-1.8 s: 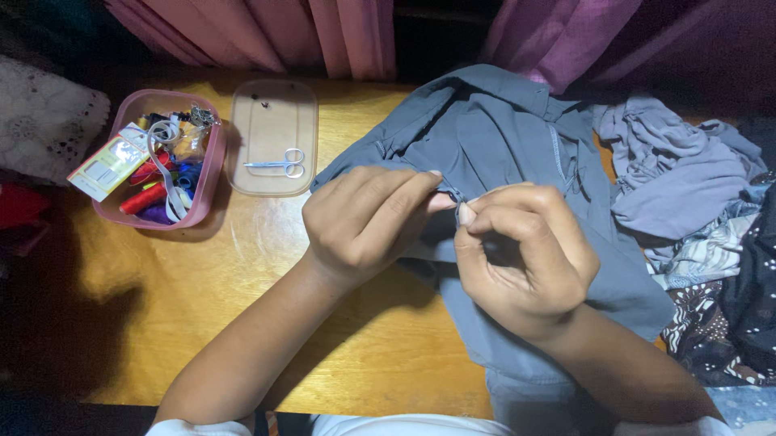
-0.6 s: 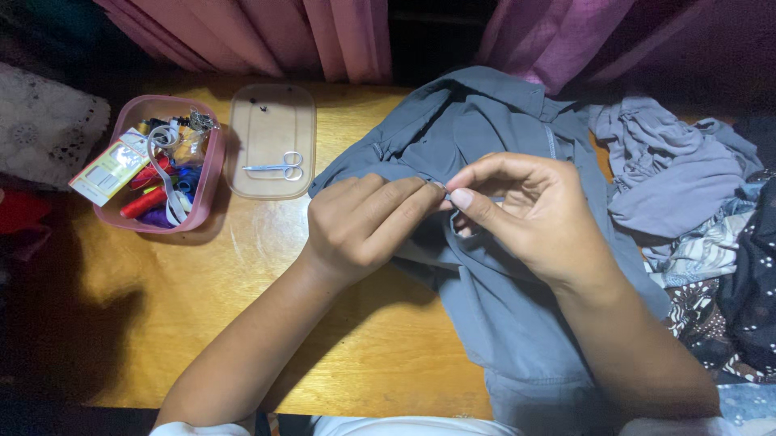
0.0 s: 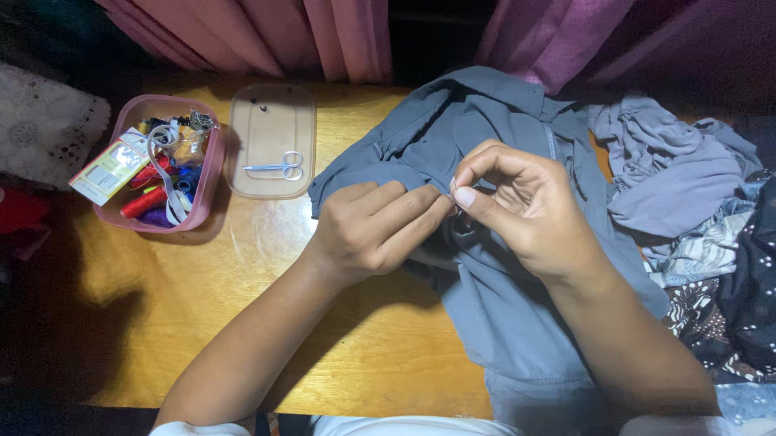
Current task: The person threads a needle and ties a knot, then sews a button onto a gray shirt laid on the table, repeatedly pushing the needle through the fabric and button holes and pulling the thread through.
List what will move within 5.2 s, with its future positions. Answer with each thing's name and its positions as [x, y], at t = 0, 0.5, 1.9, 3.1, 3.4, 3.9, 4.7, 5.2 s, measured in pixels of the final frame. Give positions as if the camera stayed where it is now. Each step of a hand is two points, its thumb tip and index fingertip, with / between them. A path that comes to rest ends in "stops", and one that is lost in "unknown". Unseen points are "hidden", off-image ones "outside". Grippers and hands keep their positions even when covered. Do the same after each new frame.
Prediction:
sewing needle with thread: [452, 194] [449, 195] [449, 188] [545, 117] [617, 61] [659, 48] [646, 60] [697, 40]
left hand: [427, 210]/[444, 193] [431, 216]/[450, 202] [437, 201]/[440, 189] [426, 217]/[441, 202] [423, 220]/[439, 208] [436, 206]/[426, 194] stops
right hand: [461, 197]/[459, 190] [457, 194]/[455, 192] [456, 190]/[459, 181] [570, 124]/[565, 113] [643, 67]/[637, 62] [682, 60]/[675, 55] [676, 82]/[667, 79] [717, 63]/[705, 65]

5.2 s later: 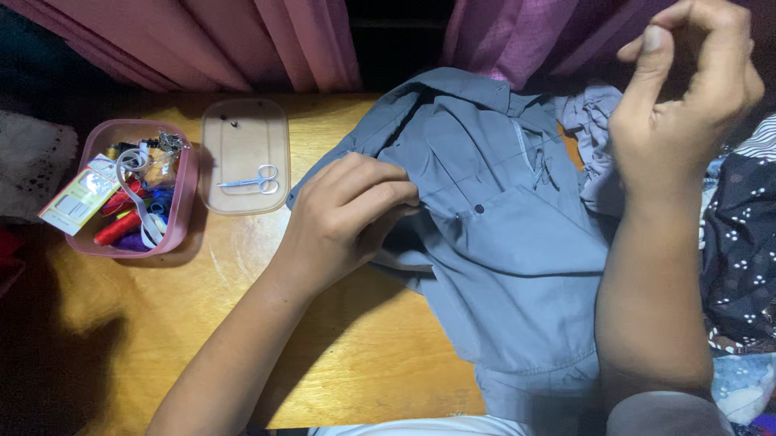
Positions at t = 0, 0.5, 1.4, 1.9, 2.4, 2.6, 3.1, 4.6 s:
sewing needle with thread: [646, 27] [509, 116] [462, 163] [439, 198] [430, 192] [433, 185] [437, 185] [425, 191]
left hand: [405, 211]/[406, 195] [399, 191]/[398, 183] [393, 203]/[399, 184] [393, 208]/[400, 192] [393, 195]/[400, 184] [407, 193]/[400, 182] [413, 201]/[406, 187] [412, 200]/[409, 190]
right hand: [667, 48]/[656, 50] [521, 116]/[528, 113] [467, 167]/[458, 153] [461, 193]/[455, 182] [459, 192]/[448, 180] [454, 180]/[449, 173] [451, 182]/[447, 174] [434, 192]/[428, 188]

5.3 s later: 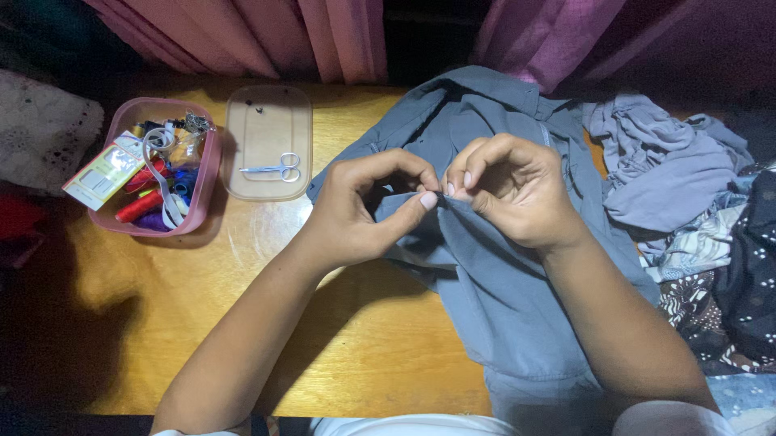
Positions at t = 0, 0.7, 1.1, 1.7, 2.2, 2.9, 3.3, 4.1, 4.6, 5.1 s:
sewing needle with thread: [441, 193] [433, 187] [467, 197] [659, 107] [612, 105] [433, 179] stops
small black button: [438, 193] [425, 180] [419, 173] [399, 170] [407, 160] [421, 172] [423, 171] [428, 174] stops
left hand: [432, 204]/[431, 191] [425, 185]/[422, 176] [413, 175]/[407, 167] [394, 172]/[387, 165] [398, 163]/[392, 157] [413, 175]/[406, 165] [415, 176]/[410, 166] stops
right hand: [461, 197]/[474, 187] [433, 193]/[439, 184] [483, 208]/[478, 198] [675, 125]/[681, 103] [642, 134]/[628, 106] [445, 187]/[445, 175] [447, 187]/[446, 176] [442, 193]/[439, 180] [433, 194]/[438, 185] [435, 188]/[437, 178]

